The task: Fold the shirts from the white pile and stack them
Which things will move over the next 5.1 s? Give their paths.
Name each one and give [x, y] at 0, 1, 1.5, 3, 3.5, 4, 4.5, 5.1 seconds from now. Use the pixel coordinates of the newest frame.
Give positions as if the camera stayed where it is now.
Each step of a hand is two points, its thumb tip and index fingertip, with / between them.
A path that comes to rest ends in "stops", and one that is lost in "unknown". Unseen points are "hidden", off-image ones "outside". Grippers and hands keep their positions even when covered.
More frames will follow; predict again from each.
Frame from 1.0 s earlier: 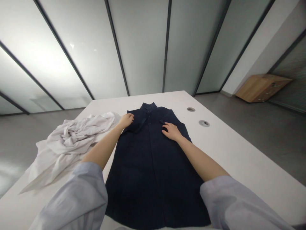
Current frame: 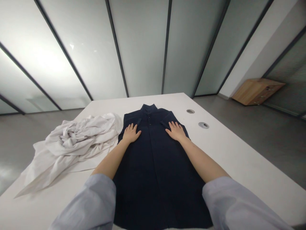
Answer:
navy blue shirt: [152, 158] [155, 163] [155, 161] [155, 164] [155, 161] [155, 159] [153, 150] [154, 147]
left hand: [140, 131]/[136, 125] [139, 131]/[135, 127] [137, 120]/[137, 117] [139, 126]/[133, 120] unknown
right hand: [166, 129]/[169, 123] [164, 130]/[166, 125] [165, 119]/[163, 115] [157, 124]/[159, 119] [159, 122]/[160, 117] [155, 129]/[160, 123] [158, 119]/[160, 117] [161, 122]/[164, 117]

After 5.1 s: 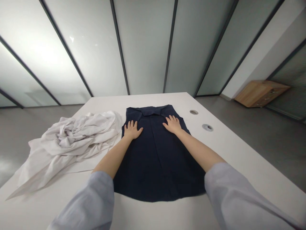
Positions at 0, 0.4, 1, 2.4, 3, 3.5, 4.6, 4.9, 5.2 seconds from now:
navy blue shirt: [155, 147] [154, 143] [153, 138] [153, 135] [153, 135] [152, 136] [154, 138] [155, 141] [160, 150]
right hand: [163, 122]/[166, 117] [163, 125]/[167, 120] [164, 123]/[166, 119] [171, 142]/[170, 140] [180, 139]/[181, 136] [185, 139]/[188, 138] [190, 137]/[188, 141] [200, 131]/[191, 135] [233, 112]/[211, 119]

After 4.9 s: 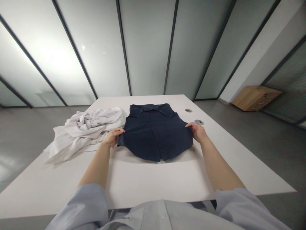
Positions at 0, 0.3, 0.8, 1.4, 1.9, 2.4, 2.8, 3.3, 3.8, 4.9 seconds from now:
left hand: [124, 131]/[123, 132] [102, 105]/[115, 116] [135, 121]/[130, 116] [132, 129]/[130, 125] [131, 129]/[129, 128] [132, 120]/[131, 122] [127, 119]/[124, 117] [148, 129]/[144, 123] [143, 129]/[137, 124] [153, 124]/[150, 119]
right hand: [190, 122]/[184, 127] [212, 105]/[197, 111] [175, 116]/[176, 114] [180, 128]/[180, 125] [183, 127]/[184, 126] [175, 126]/[174, 126] [173, 129]/[173, 126] [164, 131]/[165, 125] [164, 132]/[165, 126] [154, 122]/[155, 119]

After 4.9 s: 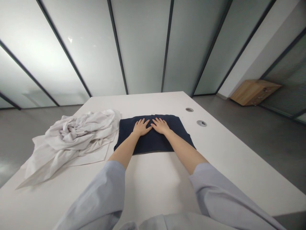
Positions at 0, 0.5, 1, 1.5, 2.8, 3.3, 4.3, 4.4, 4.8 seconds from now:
navy blue shirt: [152, 135] [152, 135] [152, 133] [151, 126] [152, 131] [154, 133] [156, 136] stops
left hand: [151, 126]/[148, 120] [133, 127]/[128, 121] [150, 139]/[143, 130] [145, 132]/[140, 124] [150, 140]/[143, 132] [137, 124]/[132, 124] [143, 126]/[137, 117] [143, 124]/[138, 117] [138, 125]/[137, 116]
right hand: [152, 124]/[153, 120] [168, 121]/[171, 117] [163, 125]/[163, 120] [154, 135]/[156, 128] [161, 130]/[162, 123] [172, 123]/[175, 122] [172, 126]/[169, 122] stops

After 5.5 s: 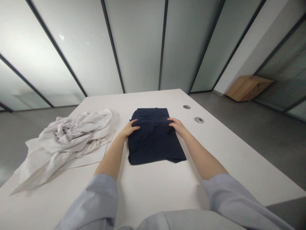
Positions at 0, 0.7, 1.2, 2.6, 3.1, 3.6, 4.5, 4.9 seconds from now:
navy blue shirt: [154, 136] [152, 128] [150, 111] [150, 124] [148, 122] [149, 127] [147, 127] [146, 129]
left hand: [140, 127]/[139, 120] [136, 119]/[133, 115] [130, 124]/[132, 117] [132, 135]/[135, 127] [130, 128]/[131, 128] [128, 124]/[129, 126] [143, 128]/[138, 122] [131, 128]/[125, 121]
right hand: [170, 125]/[166, 120] [172, 115]/[168, 114] [169, 121]/[166, 119] [170, 132]/[165, 129] [169, 127]/[166, 127] [168, 124]/[166, 124] [154, 129]/[155, 122] [153, 131]/[156, 126]

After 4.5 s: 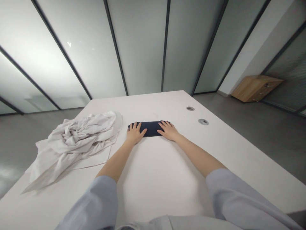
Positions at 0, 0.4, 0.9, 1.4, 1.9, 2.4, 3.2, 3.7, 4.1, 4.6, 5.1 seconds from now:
navy blue shirt: [151, 128] [150, 130] [154, 125] [198, 115] [203, 118] stops
white shirt: [79, 131] [79, 131] [79, 131] [79, 131] [79, 131] [79, 131] [79, 131] [79, 131] [82, 131] [75, 118] [151, 123]
left hand: [146, 129]/[141, 123] [134, 129]/[128, 123] [130, 129]/[127, 124] [132, 131]/[131, 127] [133, 131]/[133, 129] [134, 134]/[134, 131] [134, 135]/[134, 131] [129, 130]/[128, 125] [97, 132]/[92, 124] [67, 98]/[68, 99] [150, 127]/[148, 122]
right hand: [157, 131]/[158, 123] [156, 133]/[160, 127] [157, 133]/[156, 126] [195, 120]/[197, 116] [180, 121]/[180, 117] [169, 131]/[168, 127] [169, 131]/[168, 127] [169, 131]/[168, 127] [169, 130]/[168, 127] [169, 130]/[168, 127] [184, 121]/[187, 115]

